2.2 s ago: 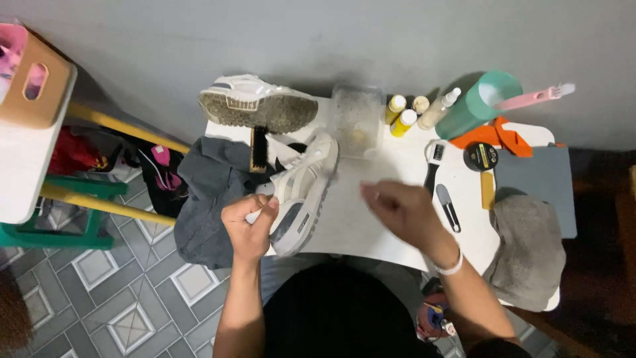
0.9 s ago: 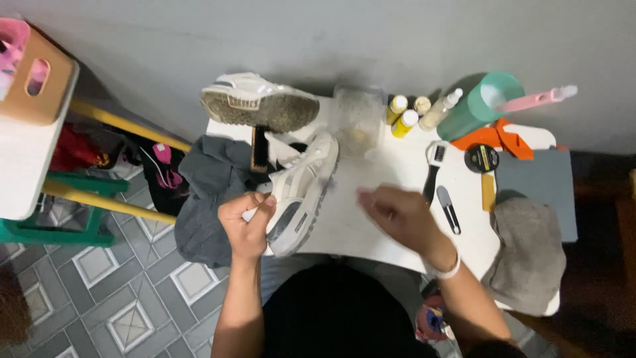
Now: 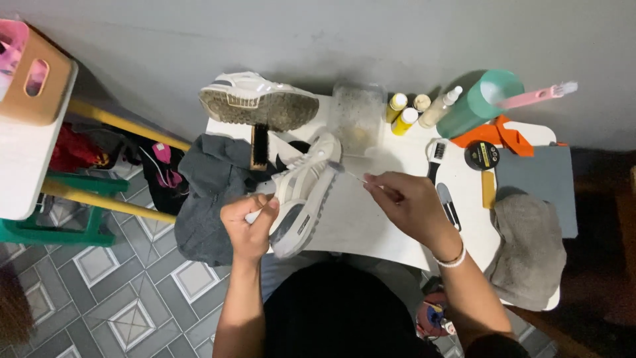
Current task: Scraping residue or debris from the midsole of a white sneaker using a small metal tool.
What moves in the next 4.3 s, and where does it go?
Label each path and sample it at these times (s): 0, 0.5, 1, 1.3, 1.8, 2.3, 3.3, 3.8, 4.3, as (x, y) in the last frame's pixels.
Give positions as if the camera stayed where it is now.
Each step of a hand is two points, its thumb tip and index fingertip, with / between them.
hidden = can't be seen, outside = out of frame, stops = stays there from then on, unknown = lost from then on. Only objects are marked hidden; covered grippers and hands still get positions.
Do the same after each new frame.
small clear-handled toothbrush: (355, 177) (356, 181) (346, 183) (344, 201) (343, 206) (343, 208) (342, 211) (341, 219) (340, 219)
right hand: (369, 187)/(369, 191) (367, 194)/(366, 192) (365, 192)/(367, 198) (361, 204)/(364, 208) (358, 214)/(361, 220) (356, 215)/(364, 224) (352, 216)/(365, 230) (351, 225)/(356, 233) (350, 225)/(355, 235)

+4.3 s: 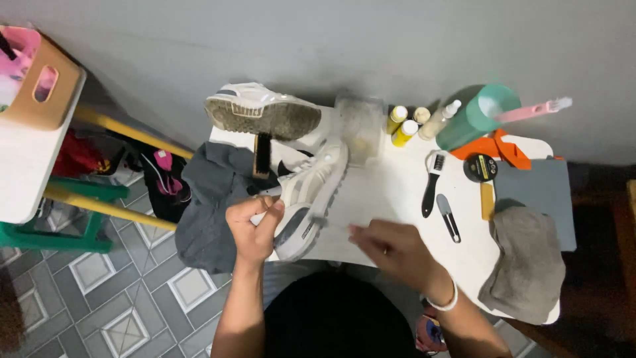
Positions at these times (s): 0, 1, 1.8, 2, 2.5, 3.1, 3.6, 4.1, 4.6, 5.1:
small clear-handled toothbrush: (340, 228) (349, 218) (343, 229) (354, 210) (369, 190) (358, 208) (365, 200) (357, 215) (348, 200) (330, 233)
left hand: (286, 199)/(267, 231) (278, 199)/(259, 230) (290, 198)/(269, 230) (285, 201)/(267, 233) (287, 201)/(266, 233) (291, 196)/(276, 227) (288, 196)/(274, 227) (273, 194)/(258, 218) (274, 190)/(262, 210) (269, 190)/(264, 186)
right hand: (350, 234)/(355, 244) (362, 225)/(373, 239) (357, 236)/(356, 244) (365, 217)/(373, 231) (378, 200)/(379, 208) (369, 217)/(369, 225) (374, 213)/(377, 219) (365, 225)/(364, 229) (354, 209)/(353, 217) (338, 245)/(345, 258)

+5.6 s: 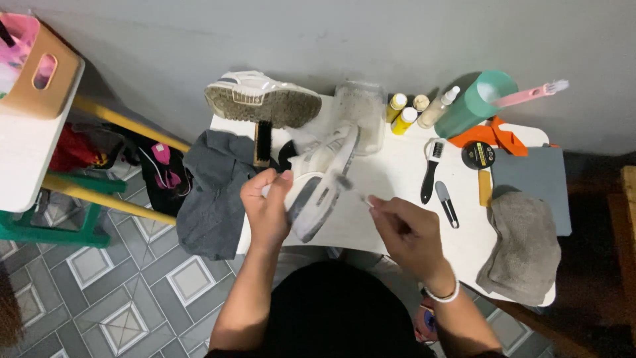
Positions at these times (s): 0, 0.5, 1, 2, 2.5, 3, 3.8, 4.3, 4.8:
white and gray sneaker: (320, 182) (319, 177) (320, 179) (316, 176) (282, 148) (280, 141) (276, 140) (275, 143) (298, 172)
small clear-handled toothbrush: (362, 196) (363, 199) (366, 182) (352, 201) (347, 204) (341, 197) (336, 206) (334, 199) (339, 168)
left hand: (285, 173)/(274, 203) (288, 170)/(279, 205) (287, 172)/(276, 205) (291, 175)/(271, 201) (286, 187)/(287, 210) (285, 181)/(284, 213) (270, 174)/(281, 207) (268, 173)/(278, 208) (263, 177)/(256, 214)
right hand: (373, 211)/(374, 214) (375, 212)/(379, 216) (375, 196)/(377, 202) (361, 221)/(375, 236) (354, 224)/(348, 216) (349, 216)/(347, 222) (345, 219)/(340, 231) (341, 215)/(336, 222) (350, 184)/(352, 189)

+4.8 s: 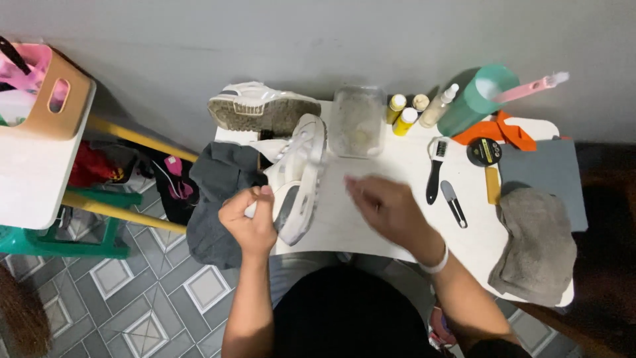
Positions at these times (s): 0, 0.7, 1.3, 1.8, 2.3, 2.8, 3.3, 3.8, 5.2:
white and gray sneaker: (297, 179) (298, 184) (305, 183) (310, 171) (314, 193) (324, 189) (304, 184) (307, 192) (300, 188)
small clear-handled toothbrush: (337, 174) (344, 177) (336, 206) (325, 243) (360, 181) (379, 204) (352, 225) (345, 212) (370, 170)
left hand: (263, 186)/(258, 223) (263, 187)/(251, 223) (278, 180)/(270, 213) (302, 168)/(276, 201) (301, 173)/(295, 188) (313, 169)/(310, 177) (289, 157)/(286, 150) (281, 159)/(275, 152) (263, 161)/(280, 157)
right hand: (349, 188)/(351, 194) (358, 189)/(369, 201) (353, 219)/(352, 226) (351, 257)/(340, 246) (374, 195)/(371, 199) (392, 223)/(393, 224) (377, 230)/(375, 233) (365, 213)/(378, 225) (381, 192)/(378, 180)

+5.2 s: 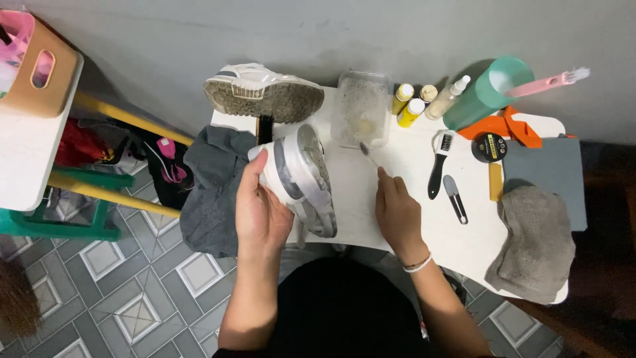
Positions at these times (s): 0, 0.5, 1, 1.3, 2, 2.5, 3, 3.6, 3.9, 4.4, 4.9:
white and gray sneaker: (301, 179) (300, 177) (316, 190) (313, 189) (303, 189) (308, 202) (320, 207) (322, 204) (326, 207) (331, 208) (321, 200)
small clear-handled toothbrush: (373, 161) (358, 175) (367, 181) (355, 208) (345, 212) (339, 226) (337, 233) (339, 230) (344, 224) (337, 198) (335, 210)
left hand: (262, 149)/(281, 145) (270, 152)/(290, 145) (310, 175)/(319, 194) (300, 162)/(315, 178) (285, 152)/(291, 160) (288, 147)/(301, 163) (299, 149)/(317, 158) (308, 151)/(324, 157) (313, 155)/(328, 161) (317, 152)/(333, 156) (304, 146)/(318, 152)
right hand: (384, 185)/(380, 172) (368, 194)/(364, 185) (385, 203)/(381, 198) (375, 221)/(372, 223) (366, 215)/(369, 224) (368, 229)/(363, 229) (369, 233)/(356, 231) (363, 226)/(364, 230) (364, 222)/(376, 229) (360, 203)/(380, 213) (357, 210)/(372, 221)

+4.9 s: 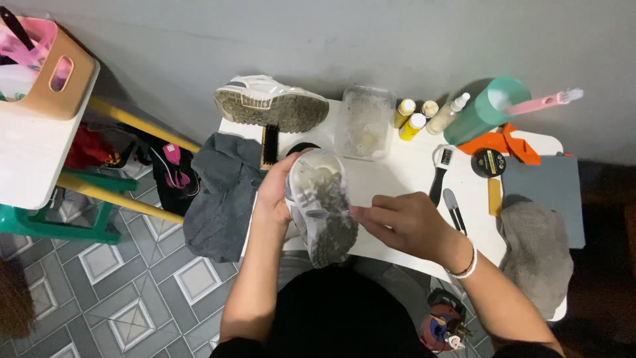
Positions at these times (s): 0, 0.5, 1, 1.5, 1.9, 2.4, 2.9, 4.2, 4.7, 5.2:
white and gray sneaker: (322, 205) (334, 206) (324, 195) (329, 191) (319, 186) (319, 190) (322, 188) (327, 201) (310, 177) (281, 183)
small clear-handled toothbrush: (336, 214) (345, 172) (339, 196) (338, 202) (359, 195) (344, 205) (364, 189) (368, 220) (377, 225) (374, 214)
left hand: (307, 152)/(321, 158) (319, 160)/(329, 161) (303, 150)/(315, 150) (299, 149)/(313, 152) (284, 170)/(314, 158) (279, 182)/(304, 173) (287, 178)/(309, 174) (319, 214)/(290, 218) (334, 200)/(312, 229) (328, 209)/(315, 229)
right hand: (358, 215)/(372, 226) (358, 189)/(366, 204) (349, 209)/(360, 230) (346, 218)/(351, 230) (364, 214)/(360, 214) (354, 230)/(351, 228) (369, 201)/(362, 211) (383, 238)/(381, 240) (393, 254)/(390, 247) (386, 242)/(382, 237)

